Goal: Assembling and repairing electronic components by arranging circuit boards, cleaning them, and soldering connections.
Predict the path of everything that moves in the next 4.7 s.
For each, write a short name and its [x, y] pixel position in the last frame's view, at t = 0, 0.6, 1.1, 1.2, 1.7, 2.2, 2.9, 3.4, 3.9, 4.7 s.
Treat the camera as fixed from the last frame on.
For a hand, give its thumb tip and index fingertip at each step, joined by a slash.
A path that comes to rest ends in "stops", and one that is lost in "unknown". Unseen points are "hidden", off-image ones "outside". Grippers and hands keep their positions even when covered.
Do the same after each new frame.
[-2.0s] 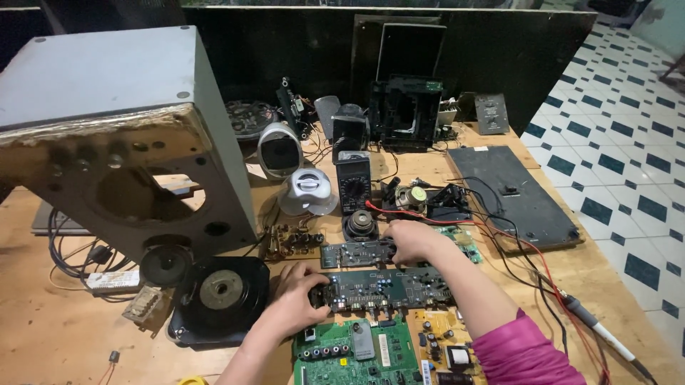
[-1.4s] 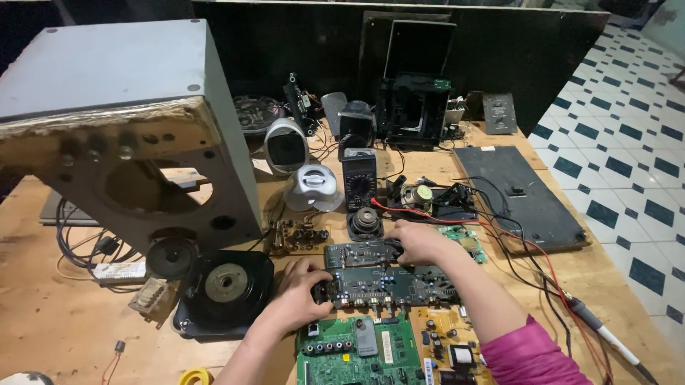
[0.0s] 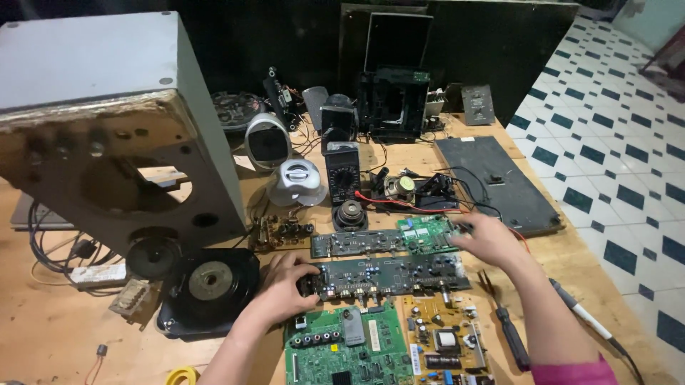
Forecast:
narrow dark circuit board: [358, 244] [368, 242] [370, 241] [372, 242] [372, 242] [373, 241] [374, 241] [375, 243] [353, 232] [353, 232]
left hand: [317, 298]/[318, 276] [329, 262]/[330, 250] [334, 254]/[339, 238] [334, 254]/[338, 239] [335, 256]/[339, 243] [334, 258]/[337, 244] [334, 260]/[337, 246] [332, 259]/[335, 245] [367, 256]/[362, 233] [407, 227]/[408, 223]
right hand: [446, 239]/[450, 221] [460, 239]/[465, 231] [459, 242]/[465, 232] [460, 241]/[464, 232] [461, 242]/[461, 231] [468, 244]/[466, 235] [466, 245]/[463, 237] [464, 234]/[463, 225] [459, 203]/[466, 200] [450, 197]/[457, 196]

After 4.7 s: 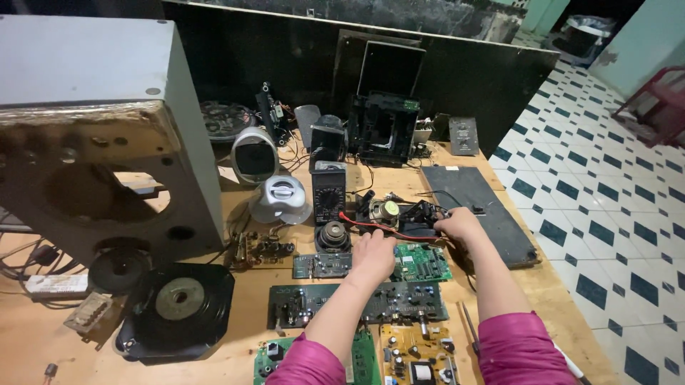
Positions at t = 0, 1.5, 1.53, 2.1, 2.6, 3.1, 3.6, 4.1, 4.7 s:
narrow dark circuit board: [330, 265] [330, 265] [330, 265] [330, 265] [352, 266] [349, 266] [350, 267] [320, 266] [320, 266]
small black-handled paintbrush: hidden hidden hidden [506, 257] [449, 257] [443, 259] [479, 251] [440, 252] [447, 252]
left hand: [390, 252]/[391, 247] [388, 247]/[390, 247] [388, 247]/[390, 247] [336, 262]/[337, 243] [313, 275]/[321, 261] [306, 281]/[317, 266] [315, 276]/[321, 260] [369, 274]/[373, 267] [385, 274]/[385, 254]
right hand: [434, 224]/[441, 224] [432, 235]/[435, 212] [431, 235]/[435, 213] [500, 230]/[491, 214] [444, 266]/[444, 259] [436, 270]/[433, 263] [467, 259]/[460, 250] [426, 272]/[442, 259] [432, 273]/[441, 250]

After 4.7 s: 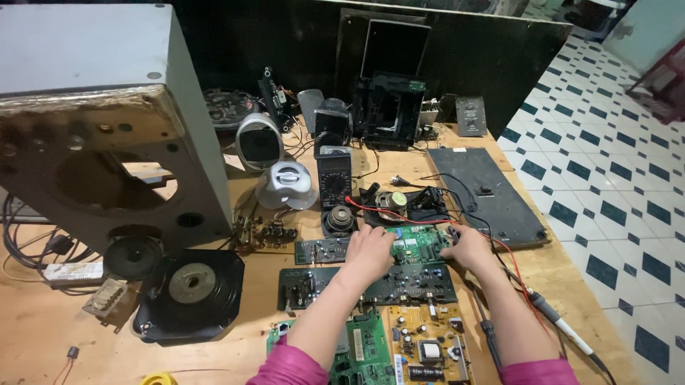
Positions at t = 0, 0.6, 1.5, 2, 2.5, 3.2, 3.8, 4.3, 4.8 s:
small black-handled paintbrush: [453, 235] [443, 238] [450, 243] [448, 239] [448, 240] [449, 239] [471, 246] [460, 285] [457, 280]
left hand: [390, 259]/[390, 239] [385, 249]/[397, 230] [382, 248]/[395, 231] [383, 252]/[397, 234] [372, 262]/[381, 230] [365, 254]/[384, 231] [355, 258]/[369, 235] [293, 307]/[306, 272] [292, 305]/[301, 272]
right hand: [437, 257]/[447, 234] [434, 255]/[443, 237] [440, 262]/[449, 246] [435, 256]/[445, 238] [434, 257]/[448, 237] [435, 258]/[449, 239] [451, 264]/[463, 254] [448, 305]/[449, 279] [446, 308]/[443, 274]

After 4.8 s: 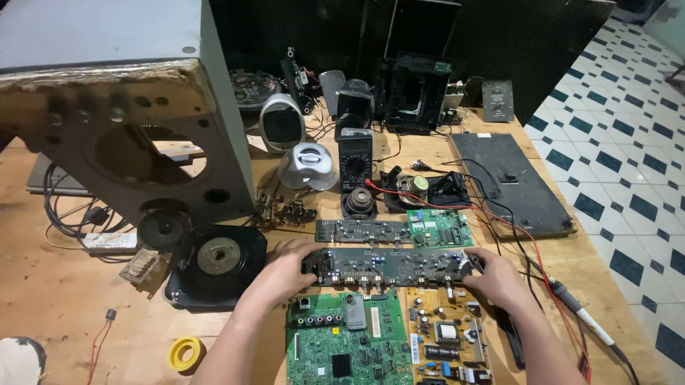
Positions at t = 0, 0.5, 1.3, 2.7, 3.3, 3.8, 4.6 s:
small green circuit board: [439, 228] [439, 228] [427, 225] [422, 227] [441, 228] stops
small black-handled paintbrush: [476, 263] [480, 268] [506, 254] [482, 234] [500, 295] [486, 283] [535, 276]
left hand: [313, 279]/[321, 248] [303, 282]/[317, 246] [302, 283]/[318, 248] [298, 280]/[316, 250] [298, 285]/[319, 251] [300, 283]/[324, 254] [306, 243]/[318, 227]
right hand: [464, 290]/[463, 257] [470, 290]/[466, 257] [439, 241]/[434, 224] [427, 225]/[419, 204] [487, 290]/[479, 277] [477, 284]/[472, 271] [468, 258]/[470, 242]

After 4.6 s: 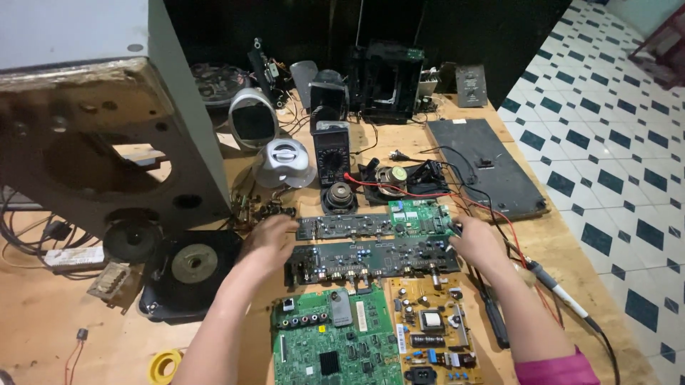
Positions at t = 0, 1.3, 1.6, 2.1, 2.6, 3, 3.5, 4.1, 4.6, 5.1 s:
narrow dark circuit board: [344, 227] [348, 225] [348, 225] [345, 226] [344, 227] [345, 227] [327, 230] stops
small black-handled paintbrush: [512, 260] [506, 246] [506, 243] [506, 244] [512, 243] [512, 247] [454, 229] [401, 230] [404, 238] [402, 240]
left hand: [287, 244]/[298, 226] [316, 220]/[313, 216] [302, 242]/[317, 222] [296, 235]/[318, 216] [299, 236]/[318, 218] [299, 235]/[322, 212] [291, 239]/[321, 212] [271, 223]/[271, 209] [272, 212]/[274, 212] [278, 210]/[280, 213]
right hand: [448, 246]/[449, 230] [451, 232]/[446, 215] [453, 231]/[447, 215] [454, 231]/[447, 216] [453, 235]/[448, 214] [451, 238]/[446, 219] [398, 234]/[389, 219] [353, 232]/[351, 232] [357, 235]/[357, 235] [357, 238]/[358, 236]

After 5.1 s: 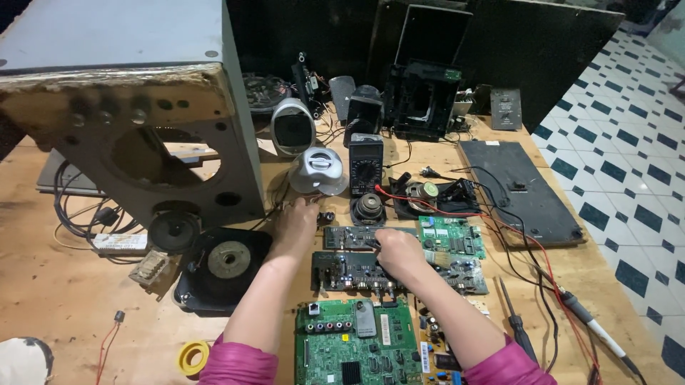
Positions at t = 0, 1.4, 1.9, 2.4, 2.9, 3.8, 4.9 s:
long dark circuit board with jacks: [385, 274] [385, 274] [385, 274] [414, 274] [412, 274] [408, 274] [399, 274]
small black-handled paintbrush: [429, 257] [571, 326] [560, 325] [556, 323] [537, 275] [551, 281] outside
left hand: [309, 215]/[311, 219] [327, 249]/[331, 241] [330, 283]/[345, 252] [338, 300]/[348, 259] [344, 303]/[347, 258] [340, 301]/[348, 259] [330, 336]/[336, 315]
right hand: [383, 251]/[384, 249] [544, 310]/[533, 294] [571, 300]/[555, 295] [562, 304]/[546, 297] [551, 260]/[534, 266] [571, 261]/[549, 270] [473, 359]/[485, 330]

